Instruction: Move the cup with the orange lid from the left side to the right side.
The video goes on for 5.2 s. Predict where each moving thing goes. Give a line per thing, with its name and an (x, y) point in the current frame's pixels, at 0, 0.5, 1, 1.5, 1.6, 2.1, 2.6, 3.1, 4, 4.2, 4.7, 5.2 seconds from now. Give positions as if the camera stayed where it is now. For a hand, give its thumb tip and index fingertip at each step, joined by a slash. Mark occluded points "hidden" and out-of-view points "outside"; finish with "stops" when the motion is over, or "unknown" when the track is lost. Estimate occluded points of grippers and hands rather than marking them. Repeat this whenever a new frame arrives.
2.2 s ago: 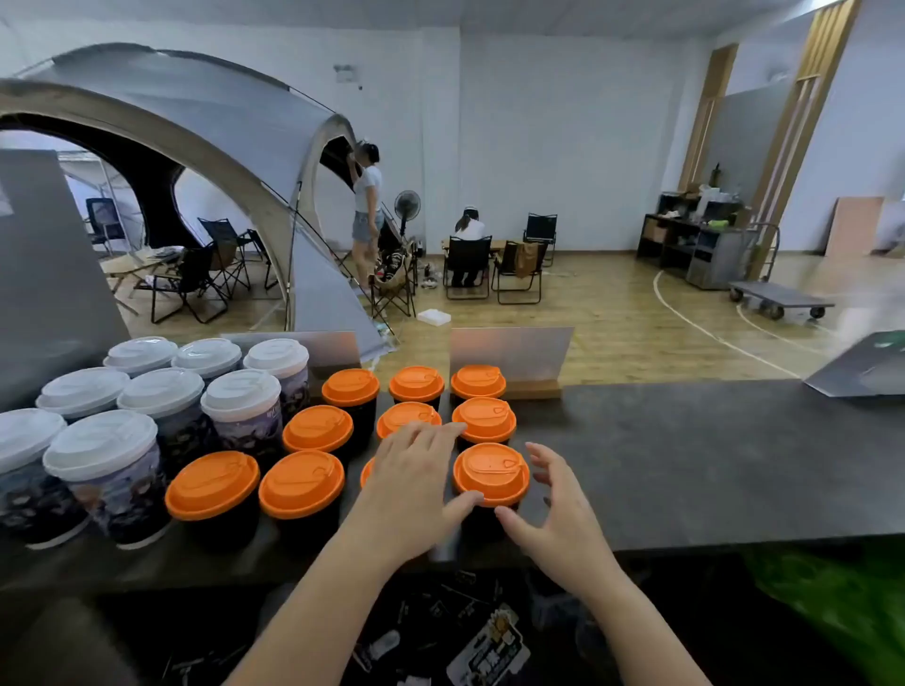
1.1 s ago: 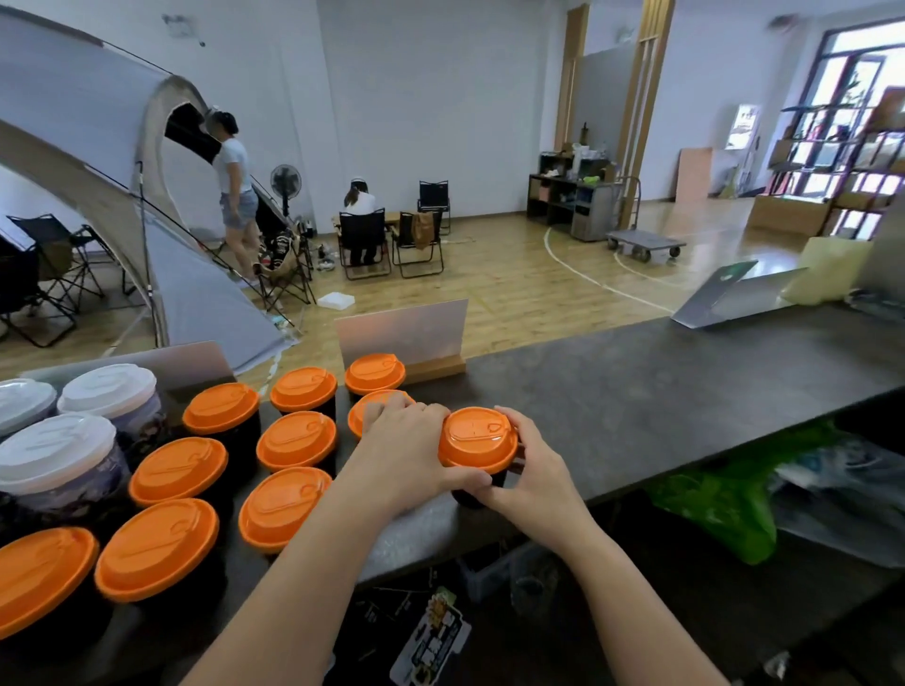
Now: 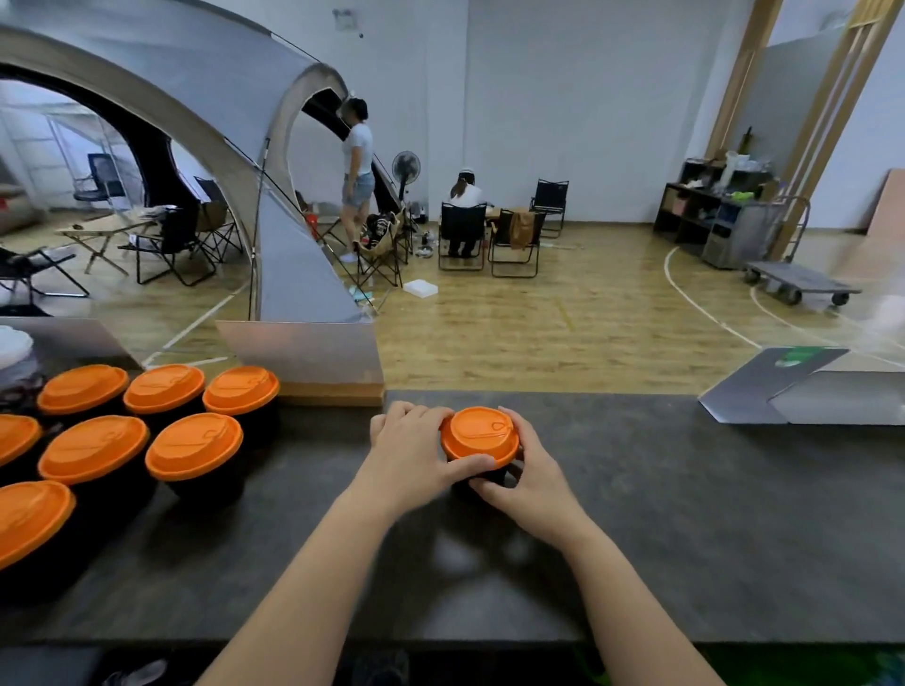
black cup with orange lid: (479, 446) (442, 455) (430, 455) (430, 462) (430, 462) (436, 462) (439, 462) (437, 466) (520, 483) (615, 497) outside outside
left hand: (491, 449)/(458, 414) (402, 420)/(429, 410) (384, 423)/(413, 420) (409, 424)/(424, 418) (408, 432)/(423, 418) (401, 425)/(411, 431) (418, 445)/(424, 424) (401, 440)/(424, 421) (493, 484)/(489, 441) (594, 496)/(584, 454) outside/(887, 487) outside
right hand: (474, 483)/(493, 412) (474, 431)/(455, 419) (465, 436)/(445, 425) (451, 431)/(452, 423) (446, 435)/(442, 407) (468, 432)/(445, 421) (451, 449)/(449, 428) (455, 446)/(447, 430) (568, 470)/(556, 454) (667, 485)/(656, 463) outside outside

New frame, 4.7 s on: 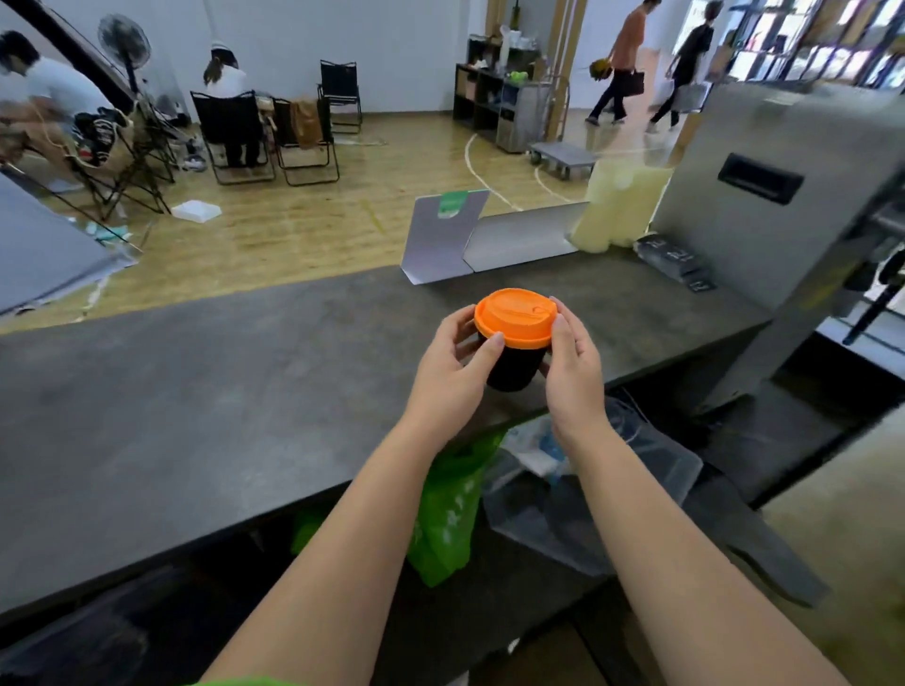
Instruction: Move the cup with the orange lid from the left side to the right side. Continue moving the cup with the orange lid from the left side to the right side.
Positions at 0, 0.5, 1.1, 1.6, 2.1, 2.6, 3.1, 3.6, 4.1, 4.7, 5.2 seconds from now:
black cup with orange lid: (515, 335) (602, 268) (629, 246) (637, 239) (642, 239) (642, 239) hidden hidden hidden hidden hidden
left hand: (501, 335)/(481, 303) (594, 267)/(570, 247) (644, 250)/(602, 236) (647, 242)/(611, 230) (588, 245)/(597, 242) (368, 317)/(390, 301) outside outside outside outside outside
right hand: (557, 313)/(547, 299) (642, 254)/(633, 245) (659, 226)/(643, 229) (669, 220)/(654, 220) (679, 262)/(667, 254) (521, 276)/(513, 267) outside outside outside outside outside

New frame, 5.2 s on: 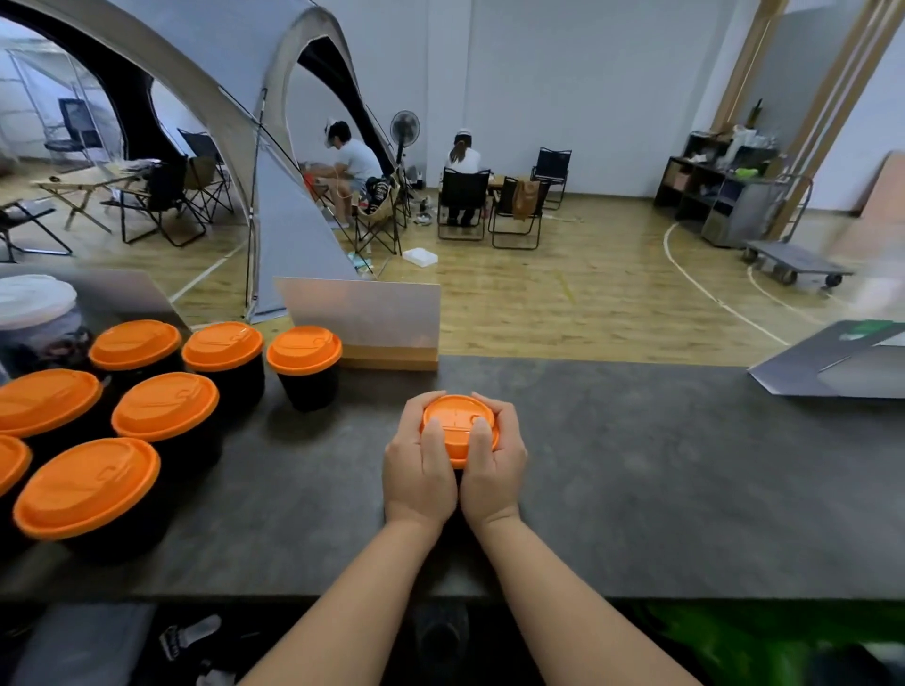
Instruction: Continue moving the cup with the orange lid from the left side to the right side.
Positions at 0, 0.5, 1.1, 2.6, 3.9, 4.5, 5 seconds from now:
black cup with orange lid: (458, 437) (452, 441) (453, 437) (451, 465) (450, 467) (457, 482) (459, 481)
left hand: (433, 414)/(447, 396) (425, 410)/(431, 395) (423, 412)/(442, 397) (420, 440)/(434, 414) (409, 447)/(420, 418) (409, 445)/(443, 435) (406, 444)/(433, 425)
right hand: (482, 417)/(469, 396) (468, 408)/(452, 397) (463, 407)/(459, 392) (488, 435)/(460, 417) (493, 436)/(469, 419) (498, 454)/(473, 434) (517, 467)/(500, 463)

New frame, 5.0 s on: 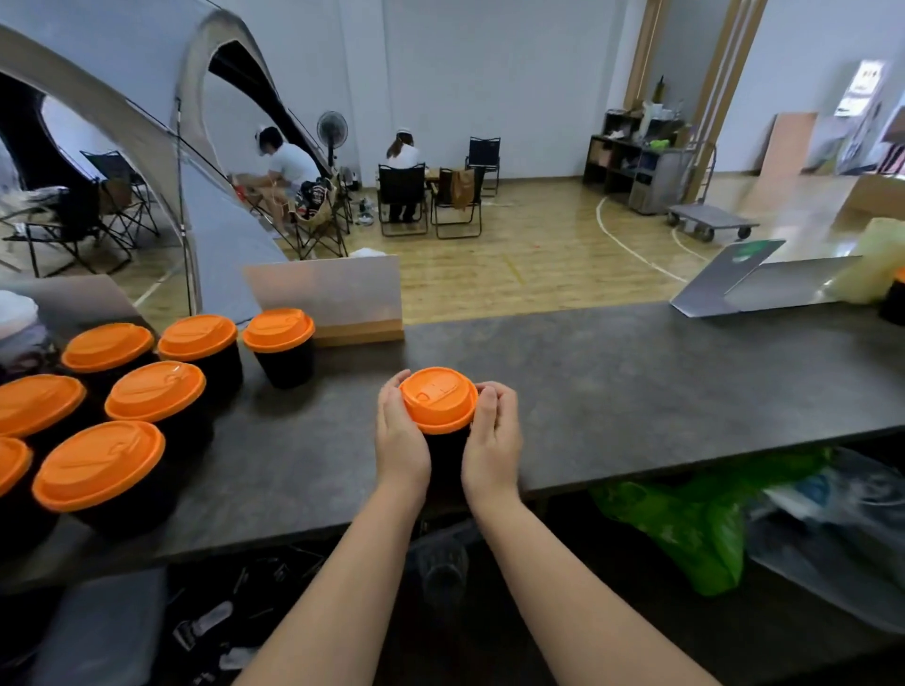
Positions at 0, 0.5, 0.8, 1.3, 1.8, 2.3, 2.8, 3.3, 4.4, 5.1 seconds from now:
black cup with orange lid: (440, 413) (623, 414) (816, 411) outside outside outside outside outside hidden hidden
left hand: (389, 389)/(410, 372) (599, 403)/(589, 370) (822, 401)/(792, 361) outside outside outside outside outside (551, 446)/(566, 422) (232, 423)/(247, 410)
right hand: (487, 389)/(472, 389) (685, 379)/(649, 373) (884, 389)/(827, 374) outside outside outside outside outside (711, 345)/(682, 347) (368, 342)/(345, 340)

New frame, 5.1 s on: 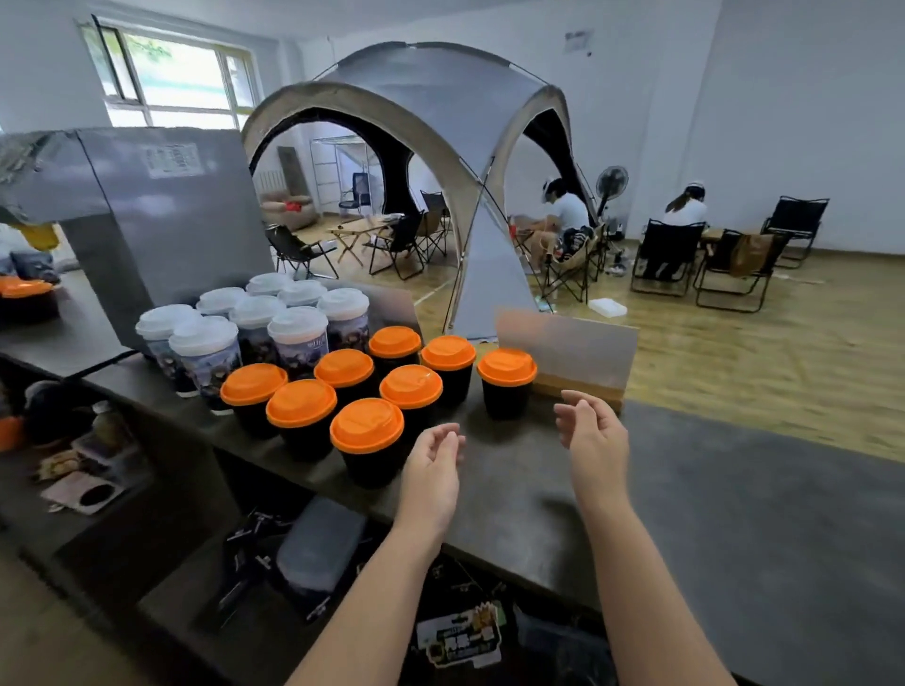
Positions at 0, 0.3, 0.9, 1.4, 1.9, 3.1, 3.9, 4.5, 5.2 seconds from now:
black cup with orange lid: (506, 382) (506, 382) (546, 424) (603, 442) (597, 437) (590, 441) stops
left hand: (448, 433)/(461, 427) (478, 397)/(473, 400) (508, 375)/(519, 385) (586, 404)/(601, 393) (583, 410)/(589, 392) (581, 406)/(590, 398) (569, 412)/(569, 392) (547, 403)/(566, 392) (549, 403)/(563, 388)
right hand: (580, 407)/(559, 397) (558, 383)/(555, 373) (575, 386)/(560, 384) (622, 418)/(629, 407) (612, 416)/(610, 400) (629, 413)/(609, 400) (606, 419)/(593, 402) (614, 420)/(603, 403) (617, 428)/(603, 409)

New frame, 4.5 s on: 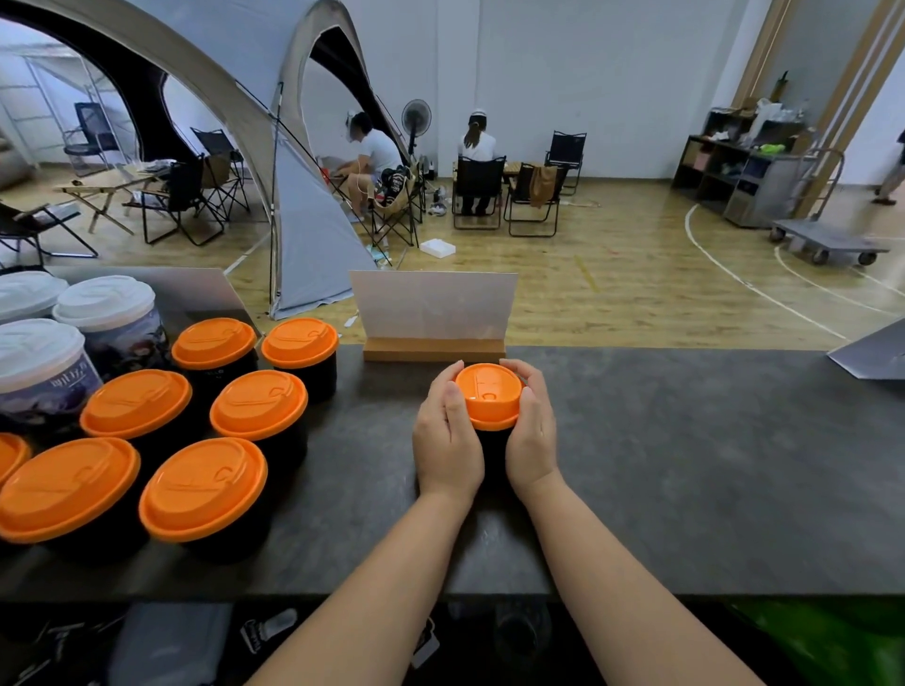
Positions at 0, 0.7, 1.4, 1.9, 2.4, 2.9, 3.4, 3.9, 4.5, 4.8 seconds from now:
black cup with orange lid: (488, 410) (487, 410) (504, 402) (593, 396) (865, 422) outside outside outside outside outside
left hand: (446, 381)/(460, 361) (448, 380)/(457, 357) (489, 389)/(481, 357) (593, 388)/(578, 347) (899, 403)/(847, 355) outside outside outside outside outside
right hand: (524, 383)/(502, 364) (522, 387)/(502, 370) (543, 377)/(524, 362) (650, 371)/(626, 361) outside outside outside outside outside outside

